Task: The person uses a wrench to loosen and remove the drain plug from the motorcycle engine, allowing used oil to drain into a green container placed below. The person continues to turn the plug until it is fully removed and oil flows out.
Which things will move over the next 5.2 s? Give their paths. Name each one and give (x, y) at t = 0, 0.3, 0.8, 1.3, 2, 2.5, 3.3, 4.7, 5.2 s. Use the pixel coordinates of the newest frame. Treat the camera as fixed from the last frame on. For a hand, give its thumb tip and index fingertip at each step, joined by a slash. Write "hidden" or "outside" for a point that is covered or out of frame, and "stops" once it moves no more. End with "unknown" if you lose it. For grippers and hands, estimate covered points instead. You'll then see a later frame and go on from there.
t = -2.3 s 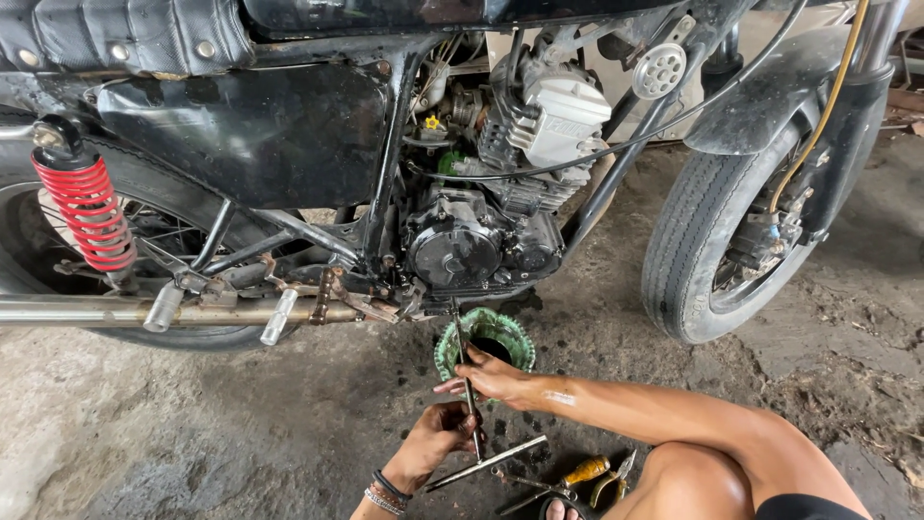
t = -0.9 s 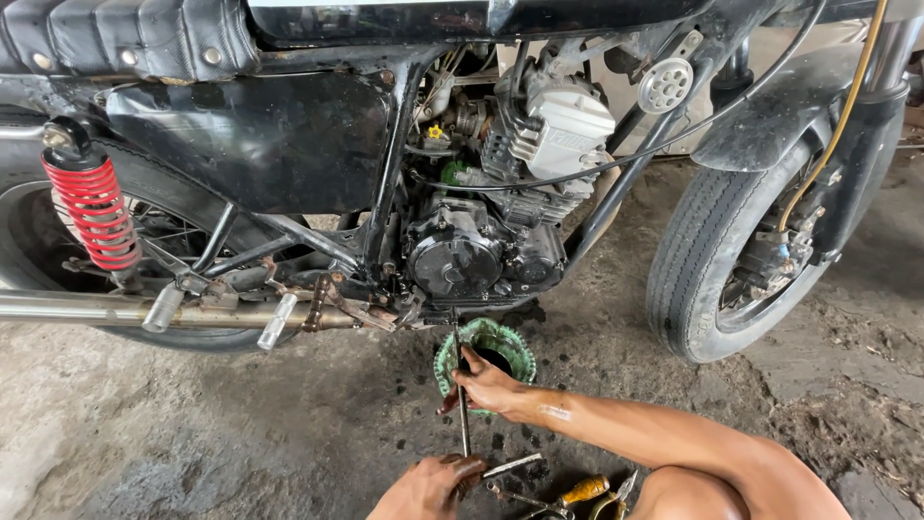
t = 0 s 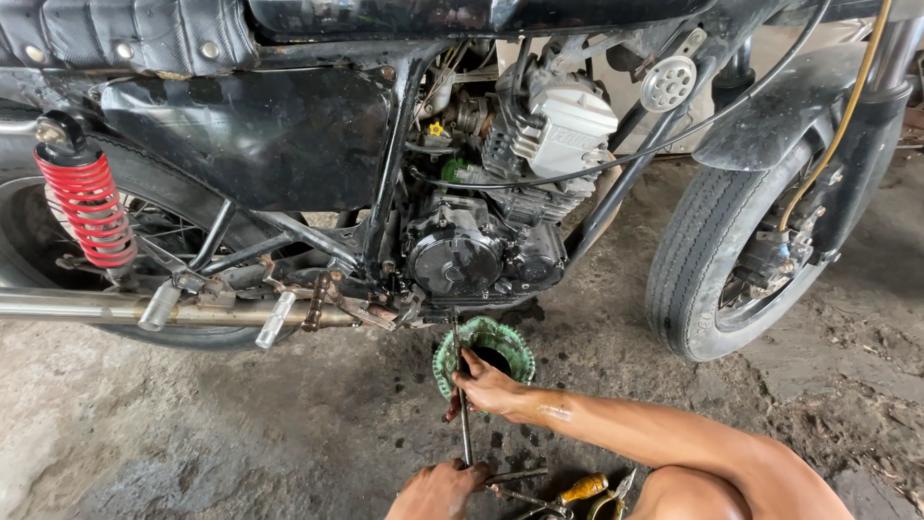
left hand: outside/(495, 477) (450, 490)/(470, 493) (456, 507)/(474, 512) (458, 509)/(479, 496) (462, 503)/(474, 504) (465, 502)/(464, 506) (470, 502)/(475, 500) (468, 515)/(478, 502) outside/(478, 502)
right hand: (454, 379)/(463, 347) (451, 384)/(453, 364) (445, 399)/(463, 375) (449, 392)/(459, 370) (449, 390)/(455, 375) (450, 391)/(460, 372) (449, 390)/(465, 368) (447, 389)/(462, 372) (450, 394)/(469, 377)

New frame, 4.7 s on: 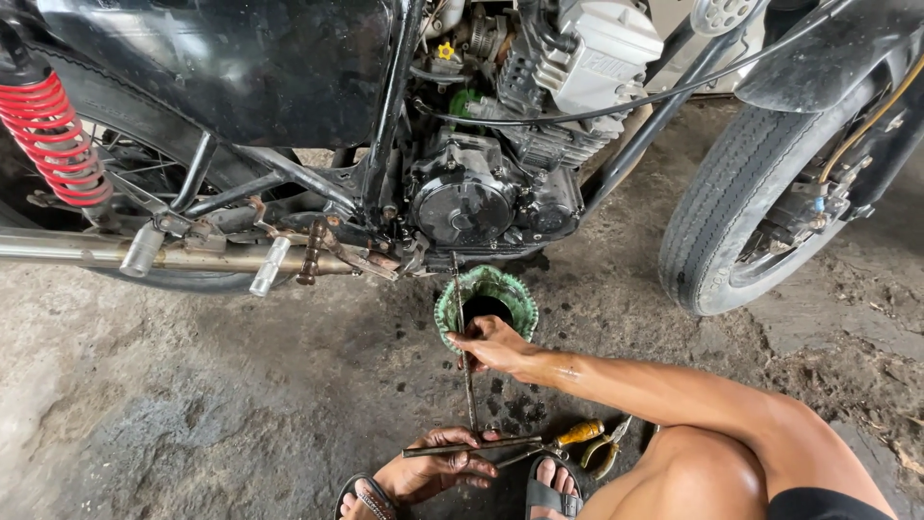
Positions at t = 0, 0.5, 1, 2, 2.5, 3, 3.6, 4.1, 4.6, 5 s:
metal T-handle socket wrench: (466, 370) (468, 369) (468, 366) (465, 364) (464, 362) (468, 381) (493, 360) stops
left hand: (466, 458)/(476, 447) (464, 465)/(476, 445) (464, 454)/(476, 436) (470, 438)/(486, 443) (469, 425)/(482, 441) (478, 459)/(499, 456) (496, 429)/(515, 434) (495, 431)/(515, 435) (496, 430)/(513, 438) (499, 430)/(508, 452)
right hand: (447, 337)/(463, 320) (450, 342)/(469, 325) (451, 334)/(461, 334) (452, 331)/(462, 318) (452, 329)/(466, 313) (453, 354)/(471, 334) (480, 330)/(493, 322) (481, 328)/(488, 332) (482, 328)/(489, 325) (483, 326)/(502, 314)

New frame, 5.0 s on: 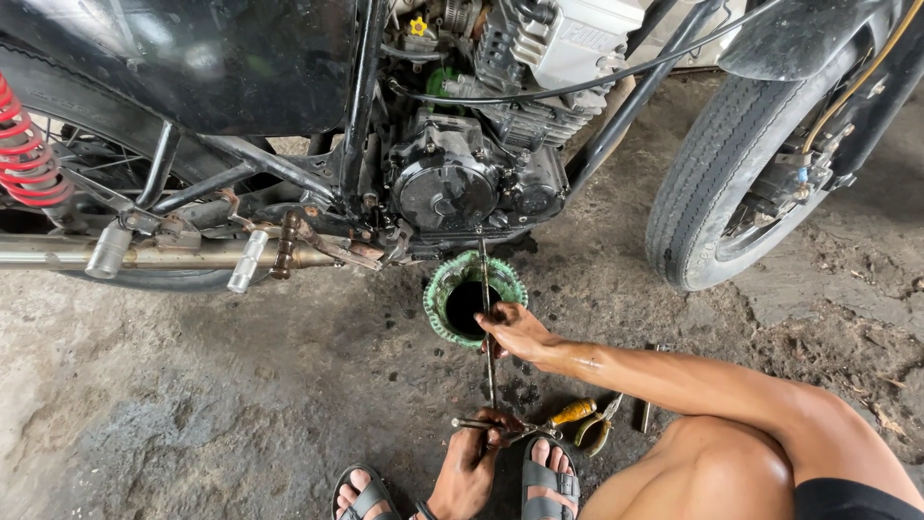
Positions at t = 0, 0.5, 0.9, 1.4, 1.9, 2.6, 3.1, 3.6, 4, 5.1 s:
left hand: (495, 423)/(505, 444) (500, 426)/(512, 427) (511, 417)/(516, 427) (506, 416)/(518, 407) (503, 416)/(518, 403) (509, 421)/(506, 439) (502, 424)/(503, 418) (491, 439)/(509, 455) (472, 463)/(500, 471) (494, 454)/(520, 465)

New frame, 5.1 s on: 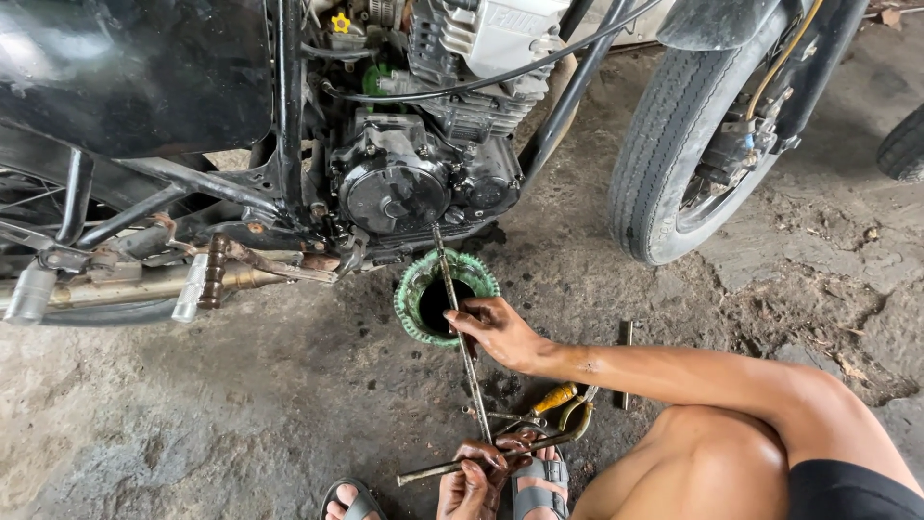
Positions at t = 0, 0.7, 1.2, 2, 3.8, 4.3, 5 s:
metal T-handle socket wrench: (465, 354) (460, 354) (418, 415) (341, 427) (403, 400) (404, 403) (400, 391)
left hand: (470, 459)/(499, 467) (470, 459)/(493, 465) (373, 515)/(388, 512) (335, 440)/(320, 440) unknown
right hand: (456, 321)/(459, 302) (449, 314)/(446, 331) (443, 392)/(439, 401) (442, 405)/(452, 405) (384, 388)/(406, 364) (383, 386)/(407, 362) (397, 354)/(417, 333)

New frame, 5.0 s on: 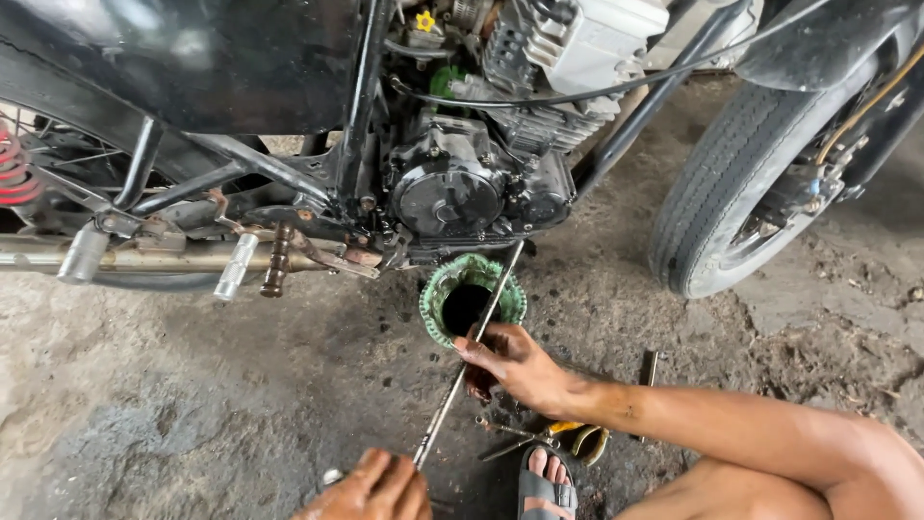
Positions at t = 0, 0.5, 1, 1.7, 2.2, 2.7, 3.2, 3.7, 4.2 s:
metal T-handle socket wrench: (456, 384) (460, 367) (511, 352) (529, 353) (537, 342) (542, 337) (532, 331) (538, 348) (526, 344)
left hand: (426, 508)/(420, 492) (458, 511)/(454, 498) (525, 510)/(533, 481) (553, 507)/(560, 486) (575, 500)/(580, 475) (568, 505)/(591, 480) (549, 491)/(575, 462) (597, 470)/(555, 460) (568, 514)/(547, 474)
right hand: (468, 346)/(475, 329) (464, 317)/(454, 311) (494, 287)/(496, 329) (514, 285)/(519, 322) (523, 274)/(518, 310) (525, 273)/(524, 307) (526, 268)/(514, 302) (523, 266)/(516, 302) (516, 270)/(509, 303)

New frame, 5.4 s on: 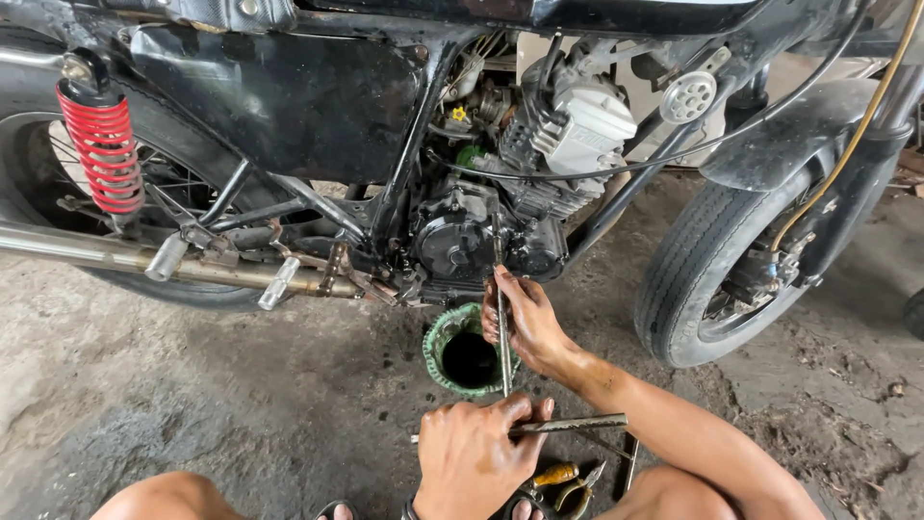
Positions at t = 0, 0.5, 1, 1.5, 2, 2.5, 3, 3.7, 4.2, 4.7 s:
metal T-handle socket wrench: (504, 335) (502, 330) (504, 333) (501, 336) (536, 336) (526, 335) (495, 330) (500, 333) (502, 328) (497, 335)
left hand: (545, 410)/(524, 420) (553, 408)/(512, 435) (548, 420)/(516, 439) (550, 418)/(513, 439) (616, 438)/(566, 412) (596, 427)/(555, 438) (484, 396)/(498, 438) (492, 417)/(494, 397) (493, 417)/(500, 406) (461, 420)/(493, 394)
right hand: (495, 266)/(496, 301) (497, 264)/(495, 296) (498, 266)/(497, 297) (496, 267)/(495, 300) (515, 264)/(510, 293) (503, 270)/(510, 289) (499, 271)/(487, 291) (499, 283)/(495, 295) (503, 274)/(495, 289) (505, 277)/(498, 289)

